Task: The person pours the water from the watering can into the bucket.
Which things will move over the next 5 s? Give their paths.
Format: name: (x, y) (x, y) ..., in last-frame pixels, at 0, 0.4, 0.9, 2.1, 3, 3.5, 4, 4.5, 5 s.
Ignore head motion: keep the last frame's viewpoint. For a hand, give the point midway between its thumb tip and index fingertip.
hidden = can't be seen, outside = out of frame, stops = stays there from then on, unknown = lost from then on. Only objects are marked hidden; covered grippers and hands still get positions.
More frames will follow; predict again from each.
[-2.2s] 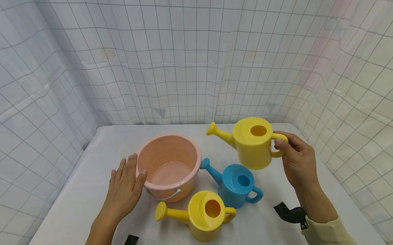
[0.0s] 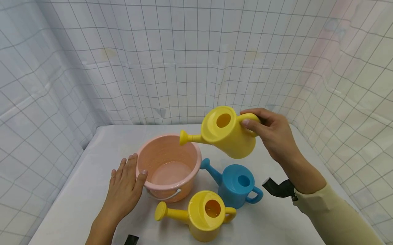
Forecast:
yellow watering can: (228, 132) (227, 131) (227, 129) (222, 127) (220, 125) stops
right hand: (236, 118) (233, 116) (231, 113) (223, 110) (220, 108) stops

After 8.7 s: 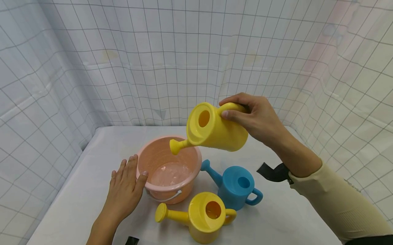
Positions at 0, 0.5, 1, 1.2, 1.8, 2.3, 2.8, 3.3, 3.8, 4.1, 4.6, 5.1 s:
yellow watering can: (217, 127) (216, 127) (215, 126) (215, 126) (215, 127) (215, 128) (215, 129) (214, 130) (214, 131) (214, 132) (214, 134) (214, 136)

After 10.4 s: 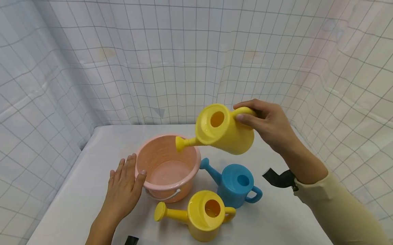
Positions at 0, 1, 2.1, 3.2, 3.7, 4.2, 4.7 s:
yellow watering can: (225, 129) (233, 128) (245, 130) (249, 142) (245, 146) (243, 148) (241, 152)
right hand: (229, 113) (244, 114) (259, 120) (261, 136) (256, 142) (254, 145) (250, 149)

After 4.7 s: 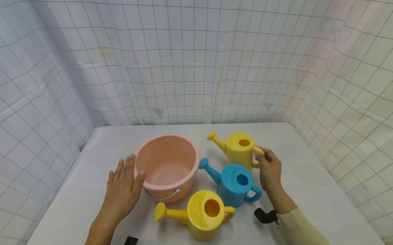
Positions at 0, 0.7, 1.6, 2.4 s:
right hand: (249, 148) (247, 152) (246, 155) (245, 159)

